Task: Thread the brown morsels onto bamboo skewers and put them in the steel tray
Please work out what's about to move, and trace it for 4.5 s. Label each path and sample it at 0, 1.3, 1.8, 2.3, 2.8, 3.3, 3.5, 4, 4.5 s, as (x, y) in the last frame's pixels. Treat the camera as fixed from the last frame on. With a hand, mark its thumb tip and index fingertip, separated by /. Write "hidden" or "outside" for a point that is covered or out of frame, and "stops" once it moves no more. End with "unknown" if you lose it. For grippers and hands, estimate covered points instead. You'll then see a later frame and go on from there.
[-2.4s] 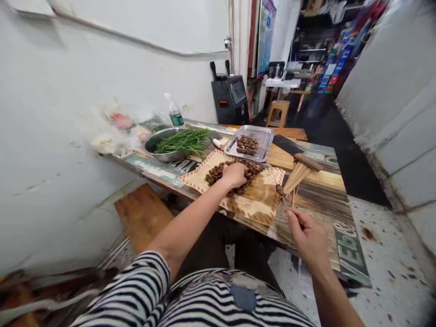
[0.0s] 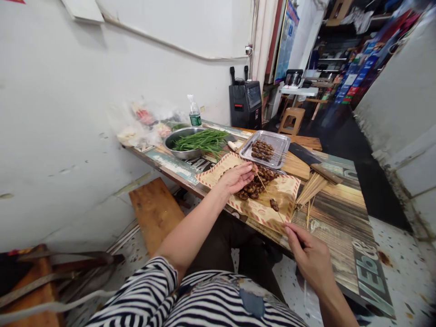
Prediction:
bamboo skewer with brown morsel: (274, 204) (275, 207) (282, 207) (275, 210) (277, 210) (279, 210) (279, 211) stops
left hand: (251, 168)/(253, 164) (250, 168)/(251, 167) (262, 177)/(262, 169) (249, 171)/(251, 169) (251, 172)/(253, 169) (254, 171)/(256, 168) stops
right hand: (288, 231)/(283, 225) (290, 236)/(284, 227) (295, 237)/(293, 230) (291, 238)/(286, 229) (293, 240)/(288, 230) (296, 240)/(289, 231) (298, 240)/(290, 231) (298, 242)/(291, 232) (300, 241)/(294, 232)

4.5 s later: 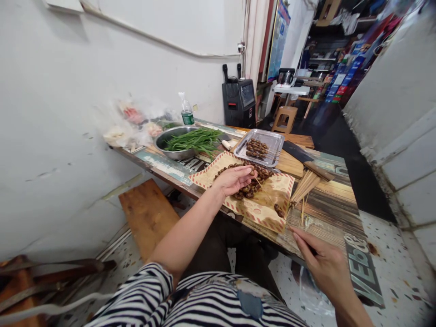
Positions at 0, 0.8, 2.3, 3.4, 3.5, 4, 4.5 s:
right hand: (296, 239)/(290, 230) (305, 241)/(298, 231) (297, 244)/(289, 233) (299, 244)/(291, 232) (300, 244)/(291, 232) (297, 245)/(289, 234) (291, 247)/(283, 236)

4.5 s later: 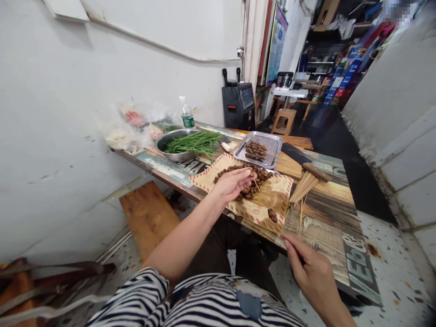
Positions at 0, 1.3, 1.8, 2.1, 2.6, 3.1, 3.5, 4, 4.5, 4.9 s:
bamboo skewer with brown morsel: (272, 215) (265, 203) (264, 204) (263, 204) (261, 207) (259, 205) (260, 204) (264, 199) (267, 200) (267, 199)
brown morsel: (252, 175) (251, 171) (251, 172) (251, 174) (250, 177) (250, 180) (252, 183) (258, 186) (263, 188) (263, 189)
left hand: (250, 172)/(252, 170) (249, 168)/(250, 164) (248, 168)/(250, 167) (248, 168)/(249, 167) (247, 172)/(249, 172) (248, 176)/(250, 175) (250, 179)/(252, 178) (257, 183)/(259, 180) (260, 184)/(262, 181) (261, 184)/(262, 182)
right hand: (289, 247)/(281, 236) (275, 228)/(269, 222) (275, 231)/(272, 224) (274, 232)/(270, 221) (271, 227)/(261, 225) (269, 232)/(263, 224) (268, 229)/(264, 222) (273, 226)/(268, 216) (275, 226)/(269, 221) (278, 221)/(269, 222)

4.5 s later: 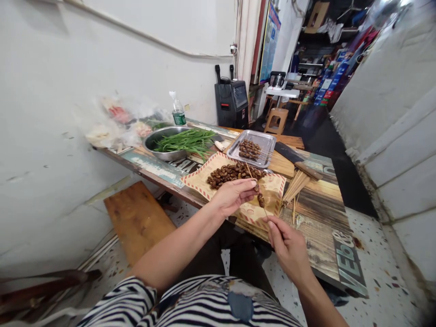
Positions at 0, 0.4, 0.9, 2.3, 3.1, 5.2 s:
bamboo skewer with brown morsel: (261, 200) (261, 200) (264, 196) (280, 200) (270, 202) (263, 195)
brown morsel: (257, 188) (257, 189) (259, 185) (278, 190) (266, 192) (259, 185)
brown morsel: hidden hidden hidden (244, 168) (245, 171) (234, 168)
left hand: (254, 185)/(256, 182) (255, 184)/(256, 182) (251, 182)/(250, 173) (246, 170)/(246, 167) (243, 170)/(244, 164) (234, 167)/(231, 162)
right hand: (269, 227)/(263, 222) (272, 221)/(264, 223) (273, 223)/(265, 218) (290, 227)/(282, 222) (281, 230)/(273, 223) (274, 225)/(270, 219)

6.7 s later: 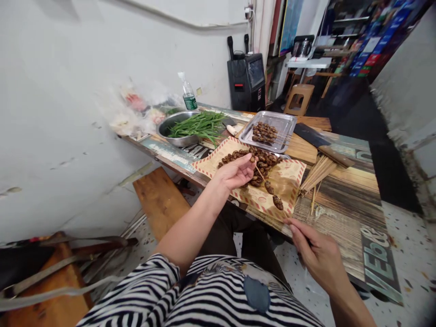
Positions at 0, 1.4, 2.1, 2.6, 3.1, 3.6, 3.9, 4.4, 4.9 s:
bamboo skewer with brown morsel: (273, 194) (274, 195) (271, 195) (272, 194) (285, 171) (287, 168) (285, 169) (285, 180) (271, 197)
brown morsel: (269, 188) (269, 188) (267, 187) (268, 188) (281, 162) (284, 161) (283, 164) (276, 176) (267, 191)
left hand: (250, 156)/(251, 157) (250, 156)/(251, 156) (250, 154)/(251, 155) (249, 157)/(250, 156) (247, 156)/(246, 156) (246, 159)/(247, 157) (243, 158)/(248, 156) (247, 165)/(250, 161) (248, 161)/(248, 161)
right hand: (293, 230)/(284, 220) (294, 231)/(285, 220) (292, 233)/(284, 219) (292, 232)/(282, 218) (296, 190)/(287, 188) (294, 184)/(287, 189) (293, 186)/(289, 191) (296, 208)/(285, 199) (292, 237)/(284, 226)

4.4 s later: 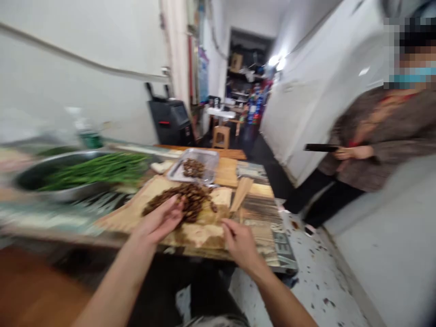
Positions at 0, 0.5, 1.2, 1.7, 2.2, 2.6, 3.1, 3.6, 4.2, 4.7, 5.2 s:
bamboo skewer with brown morsel: (213, 206) (203, 226) (204, 227) (205, 229) stops
brown morsel: (206, 204) (199, 221) (200, 222) (201, 223) (200, 223) (201, 224) stops
right hand: (224, 227)/(216, 223) (224, 256)/(218, 249) (226, 257)/(219, 248) (226, 258)/(219, 249) (227, 259)/(219, 250) (226, 259)/(220, 251) (228, 259)/(221, 251) stops

